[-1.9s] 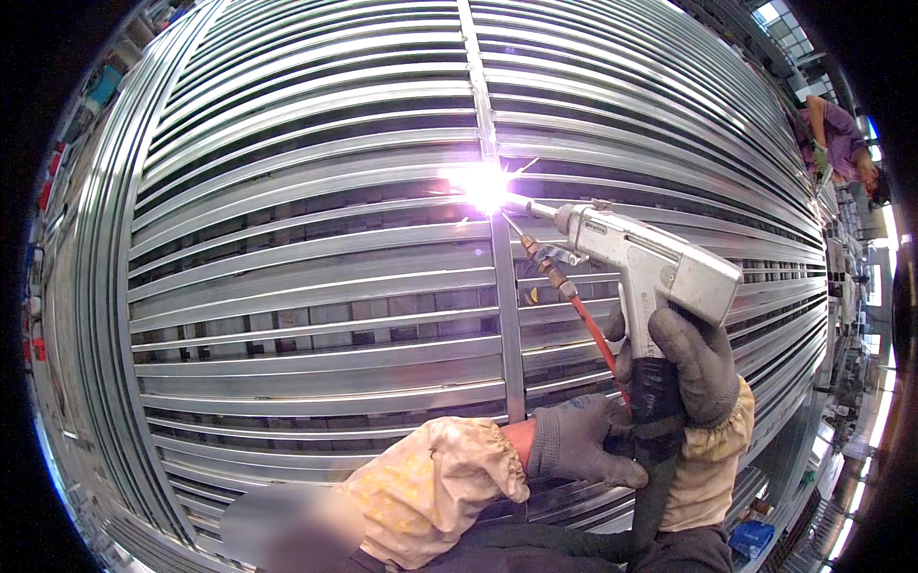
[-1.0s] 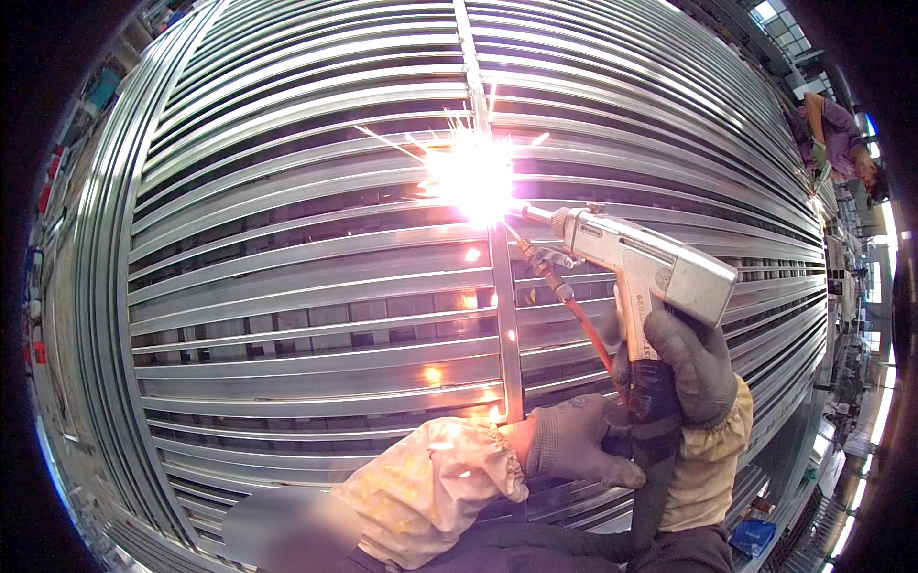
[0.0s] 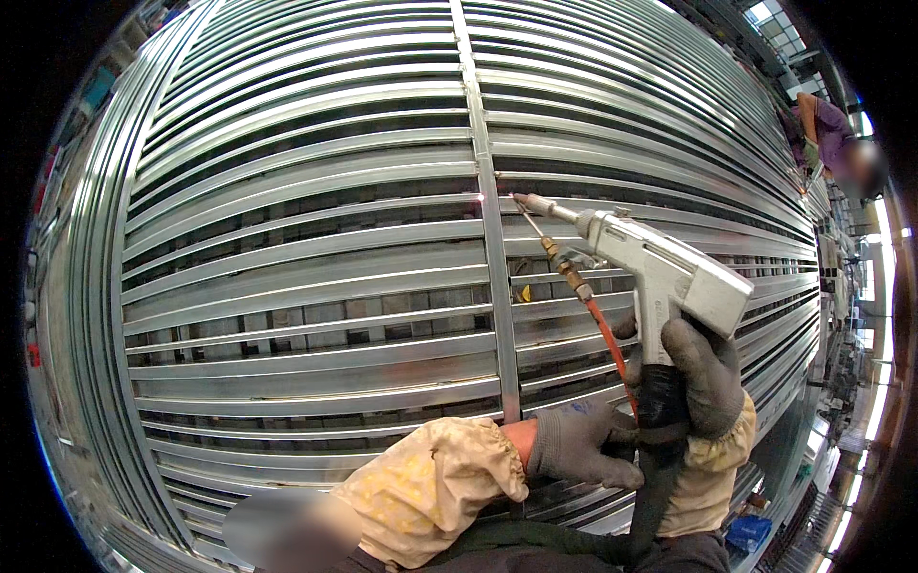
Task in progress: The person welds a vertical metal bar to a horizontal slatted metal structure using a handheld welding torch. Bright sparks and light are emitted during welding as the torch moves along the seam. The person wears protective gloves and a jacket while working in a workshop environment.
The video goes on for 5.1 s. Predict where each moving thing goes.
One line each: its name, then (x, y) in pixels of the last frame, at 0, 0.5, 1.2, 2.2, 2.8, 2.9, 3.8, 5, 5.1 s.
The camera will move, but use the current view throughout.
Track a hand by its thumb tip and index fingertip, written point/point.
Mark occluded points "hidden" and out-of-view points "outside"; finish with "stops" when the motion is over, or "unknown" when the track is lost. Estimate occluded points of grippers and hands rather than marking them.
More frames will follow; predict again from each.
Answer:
silver handheld welding torch with cable: (656, 271) (647, 266) (647, 266) (648, 274) (649, 281) (648, 282) (660, 288) (651, 319) (654, 319)
left hand: (628, 485)/(651, 453) (635, 481)/(659, 446) (634, 476)/(655, 431) (633, 476)/(647, 452) (632, 480)/(644, 457) (632, 481)/(642, 459) (630, 488)/(637, 465) (625, 513)/(654, 474) (627, 510)/(648, 467)
right hand: (668, 323)/(656, 288) (657, 319)/(639, 289) (660, 312)/(640, 294) (656, 323)/(636, 306) (661, 326)/(639, 304) (661, 328)/(638, 308) (673, 341)/(657, 309) (657, 378)/(642, 345) (661, 374)/(645, 345)

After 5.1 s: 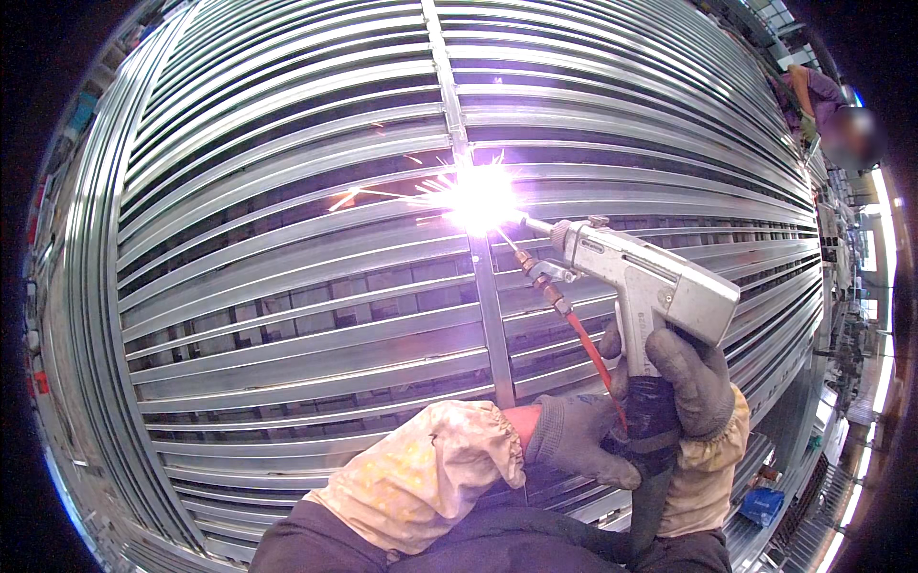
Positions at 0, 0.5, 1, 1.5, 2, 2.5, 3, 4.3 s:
silver handheld welding torch with cable: (643, 279) (639, 280) (640, 286) (640, 290) (640, 297) (640, 299) (638, 300) (618, 296)
left hand: (629, 484)/(651, 437) (628, 477)/(633, 452) (630, 479)/(641, 453) (626, 484)/(646, 444) (622, 494)/(651, 452) (624, 493)/(648, 456) (624, 493)/(648, 458) (613, 521)/(660, 473)
right hand: (652, 334)/(635, 307) (653, 336)/(629, 311) (645, 346)/(631, 308) (647, 348)/(629, 314) (644, 354)/(633, 321) (644, 357)/(631, 321) (642, 362)/(635, 322) (617, 357)/(603, 340)

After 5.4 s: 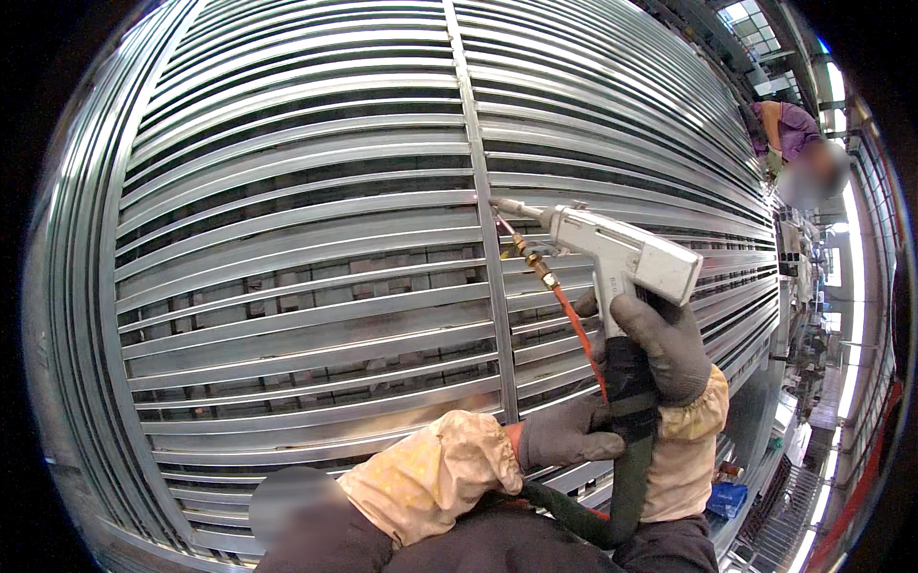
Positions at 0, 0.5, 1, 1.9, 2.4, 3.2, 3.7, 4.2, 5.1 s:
silver handheld welding torch with cable: (617, 254) (607, 241) (603, 236) stops
left hand: (623, 447)/(647, 417) (623, 419)/(641, 394) (623, 406)/(636, 408) (622, 421)/(636, 392) (625, 408)/(639, 405) (625, 412)/(637, 407) (623, 412)/(635, 411) (621, 414)/(626, 415) (623, 413)/(634, 407)
right hand: (615, 300)/(606, 278) (608, 273)/(594, 259) (606, 270)/(593, 257) (603, 271)/(591, 255) (604, 268)/(590, 264) stops

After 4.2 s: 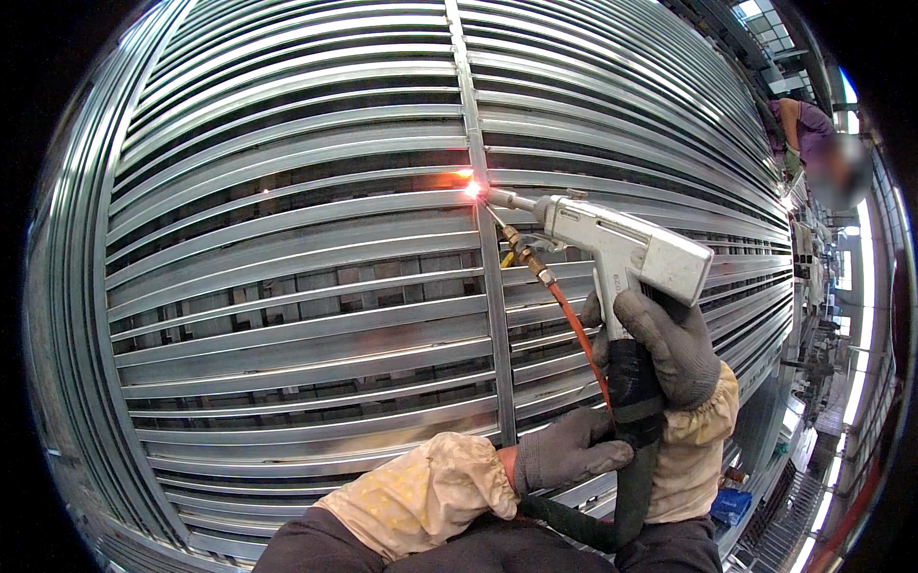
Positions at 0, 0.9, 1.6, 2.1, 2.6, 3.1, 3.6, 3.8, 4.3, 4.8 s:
silver handheld welding torch with cable: (618, 252) (616, 252) (616, 252) (616, 255) (616, 259) (616, 261) (615, 265) stops
left hand: (629, 446)/(634, 443) (630, 447)/(643, 435) (632, 444)/(645, 436) (631, 448)/(640, 442) (632, 453)/(649, 432) (629, 461)/(647, 429) (626, 464)/(647, 426) (627, 464)/(648, 430) stops
right hand: (618, 297)/(606, 281) (617, 292)/(603, 282) (616, 295)/(602, 285) (615, 297)/(602, 290) (619, 302)/(606, 286) (615, 305)/(602, 291) (618, 306)/(602, 299) (620, 310)/(604, 303) (618, 314)/(603, 304) (614, 320)/(600, 302)

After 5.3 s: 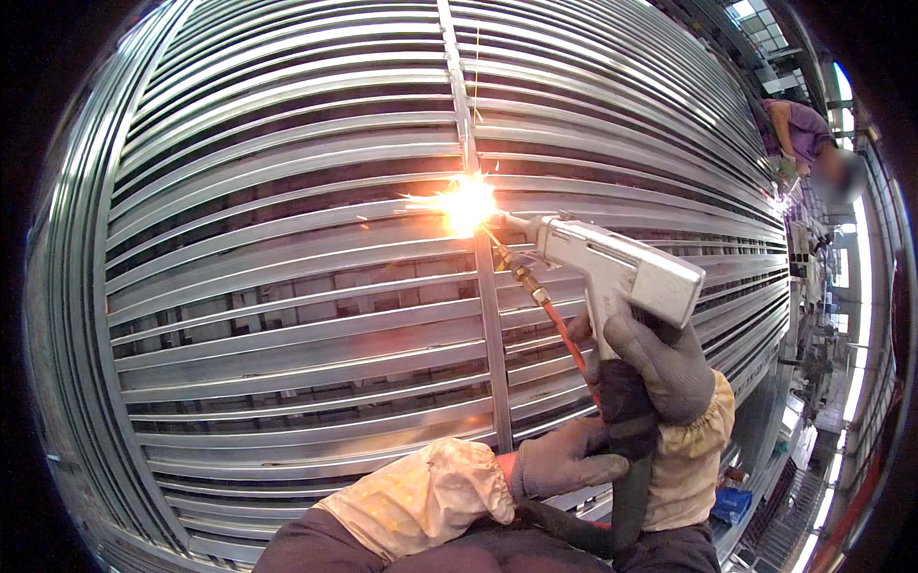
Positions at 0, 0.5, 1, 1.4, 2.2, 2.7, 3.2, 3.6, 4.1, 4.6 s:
silver handheld welding torch with cable: (608, 272) (654, 317) (634, 321) (625, 313) (622, 306) (619, 306) stops
left hand: (624, 469)/(648, 431) (635, 509)/(650, 485) (628, 500)/(634, 492) (623, 495)/(643, 470) (627, 484)/(642, 457) (621, 484)/(640, 452) (620, 489)/(646, 446) (621, 483)/(640, 454) stops
right hand: (608, 319)/(595, 296) (659, 382)/(647, 343) (635, 382)/(633, 328) (626, 370)/(627, 320) (630, 352)/(615, 321) (628, 352)/(610, 324) (615, 359)/(609, 321) (617, 359)/(609, 317) (623, 349)/(601, 333) (618, 356)/(606, 322)

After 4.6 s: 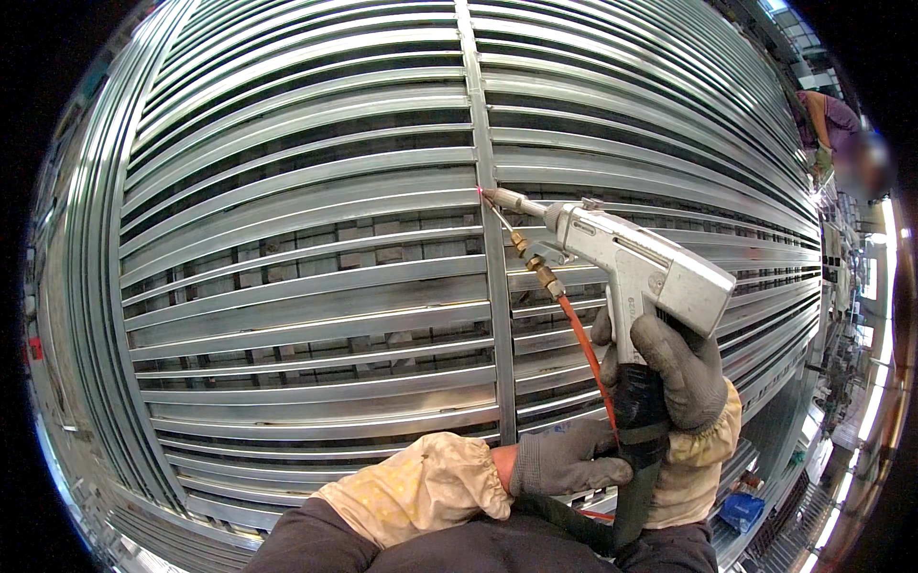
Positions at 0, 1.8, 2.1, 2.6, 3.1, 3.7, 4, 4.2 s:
right hand: (633, 324)/(623, 286) (634, 325)/(619, 293) (631, 328)/(622, 290) (631, 328)/(620, 293) (642, 325)/(625, 304) (631, 340)/(626, 308) (636, 335)/(627, 305) (630, 345)/(624, 303)

